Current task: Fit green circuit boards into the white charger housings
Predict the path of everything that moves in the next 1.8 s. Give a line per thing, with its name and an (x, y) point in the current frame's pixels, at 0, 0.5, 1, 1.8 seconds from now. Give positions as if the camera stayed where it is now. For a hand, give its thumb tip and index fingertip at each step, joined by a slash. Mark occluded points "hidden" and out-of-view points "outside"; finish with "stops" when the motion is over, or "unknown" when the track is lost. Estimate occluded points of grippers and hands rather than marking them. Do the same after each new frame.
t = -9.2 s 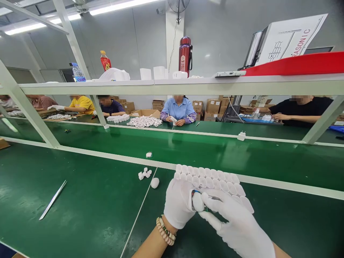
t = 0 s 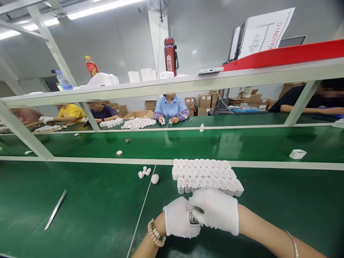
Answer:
white charger housing: (193, 218) (191, 197) (188, 191) hidden
green circuit board with white cap: (194, 218) (191, 197) (200, 190) hidden
right hand: (197, 209)/(203, 218) (191, 210)/(188, 196) (195, 196)/(188, 190) (232, 157)/(231, 152)

